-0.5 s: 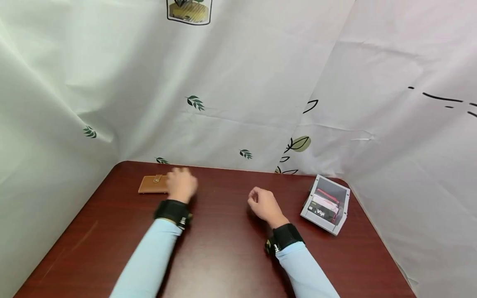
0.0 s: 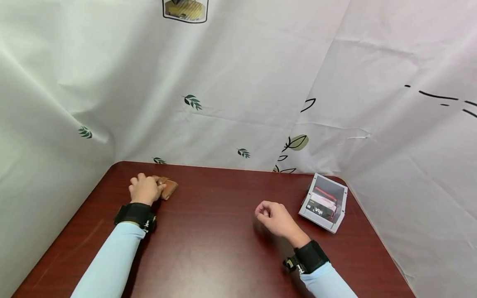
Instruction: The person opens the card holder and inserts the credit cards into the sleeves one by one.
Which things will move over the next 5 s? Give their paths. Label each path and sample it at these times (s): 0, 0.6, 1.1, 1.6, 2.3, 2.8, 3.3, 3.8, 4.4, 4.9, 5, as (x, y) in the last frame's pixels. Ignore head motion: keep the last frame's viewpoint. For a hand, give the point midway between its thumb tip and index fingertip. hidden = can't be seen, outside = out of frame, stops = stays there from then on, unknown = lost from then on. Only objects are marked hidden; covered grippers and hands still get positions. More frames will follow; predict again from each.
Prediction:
brown leather card holder: (162, 187) (231, 233) (239, 238) (239, 236) (241, 237) (222, 237) (235, 238) (231, 237) (226, 236) stops
left hand: (162, 184) (234, 230) (242, 238) (243, 236) (250, 239) (211, 245) (246, 239) (242, 238) (229, 239) (213, 244) (214, 244)
right hand: (258, 218) (250, 233) (241, 237) (252, 234) (257, 238) (255, 237) (255, 238) (255, 237) (255, 237) (257, 234) (263, 229)

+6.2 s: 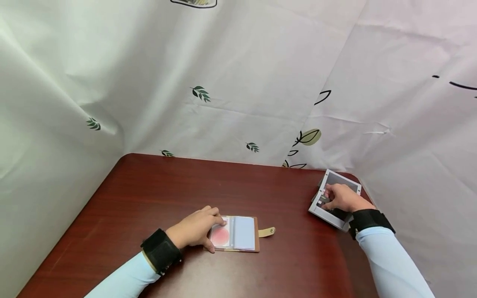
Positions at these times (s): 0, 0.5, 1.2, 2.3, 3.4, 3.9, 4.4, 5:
black VIP card: (332, 209) (332, 198) (297, 197) (228, 232) (240, 239) (242, 238) (243, 232) (243, 232)
right hand: (328, 205) (334, 196) (301, 199) (228, 233) (235, 236) (237, 238) (267, 214) (327, 188)

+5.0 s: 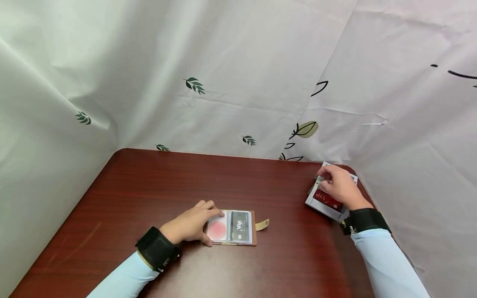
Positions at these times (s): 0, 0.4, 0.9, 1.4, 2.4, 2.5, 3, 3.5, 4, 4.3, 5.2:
brown leather card holder: (229, 228) (229, 227) (229, 228) (230, 227) (239, 228) (239, 229) (239, 228) (236, 227) (232, 227) (228, 226) (225, 227)
black VIP card: (240, 226) (240, 226) (240, 226) (240, 226) (240, 226) (242, 226) (242, 225) (238, 224) (230, 222) hidden hidden
red VIP card: (327, 199) (326, 199) (328, 197) (332, 188) (281, 212) (275, 214) (264, 217) (260, 216) (255, 213) (246, 215) (233, 222)
left hand: (219, 232) (219, 232) (219, 233) (219, 232) (244, 232) (248, 231) (248, 223) (247, 223) (238, 225) (226, 225) (215, 230)
right hand: (323, 181) (326, 198) (328, 195) (333, 187) (283, 207) (277, 209) (266, 212) (262, 212) (254, 206) (247, 207) (236, 216)

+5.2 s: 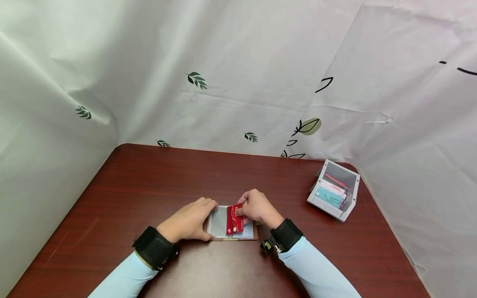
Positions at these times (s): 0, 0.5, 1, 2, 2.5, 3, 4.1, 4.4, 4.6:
red VIP card: (235, 219) (235, 224) (234, 221) (220, 221) stops
teal VIP card: (329, 198) (329, 198) (329, 198) (329, 198) (329, 198) (329, 198) (332, 191) (331, 189) (329, 183)
right hand: (237, 213) (237, 218) (235, 214) (229, 210) (258, 189) (331, 171) (327, 187) (330, 184) (331, 181)

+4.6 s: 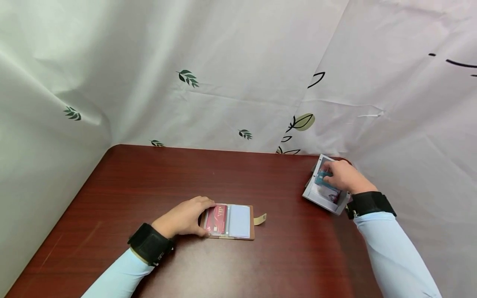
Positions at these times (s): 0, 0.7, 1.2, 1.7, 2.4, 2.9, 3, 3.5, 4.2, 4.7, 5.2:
teal VIP card: (323, 178) (291, 176) (256, 195) (227, 218) (224, 227) (227, 228) (228, 228) (233, 228) (237, 229) (241, 221) (241, 221)
right hand: (326, 176) (293, 179) (259, 195) (228, 219) (221, 224) (223, 225) (223, 225) (227, 228) (230, 227) (246, 213) (315, 179)

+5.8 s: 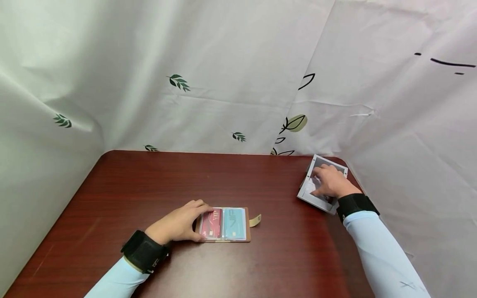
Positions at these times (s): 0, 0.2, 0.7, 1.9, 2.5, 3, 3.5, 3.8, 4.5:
teal VIP card: (234, 223) (234, 223) (234, 223) (234, 223) (236, 224) (231, 223) (217, 221) (208, 223) (207, 223)
white patterned card: (317, 190) (316, 189) (320, 185) (275, 205) (267, 205) (260, 206) (239, 213) (228, 218) (225, 221)
left hand: (210, 227) (210, 227) (209, 226) (242, 223) (241, 219) (240, 223) (219, 225) (209, 230) (208, 228)
right hand: (315, 186) (315, 185) (322, 183) (279, 199) (272, 199) (266, 202) (242, 205) (231, 209) (230, 214)

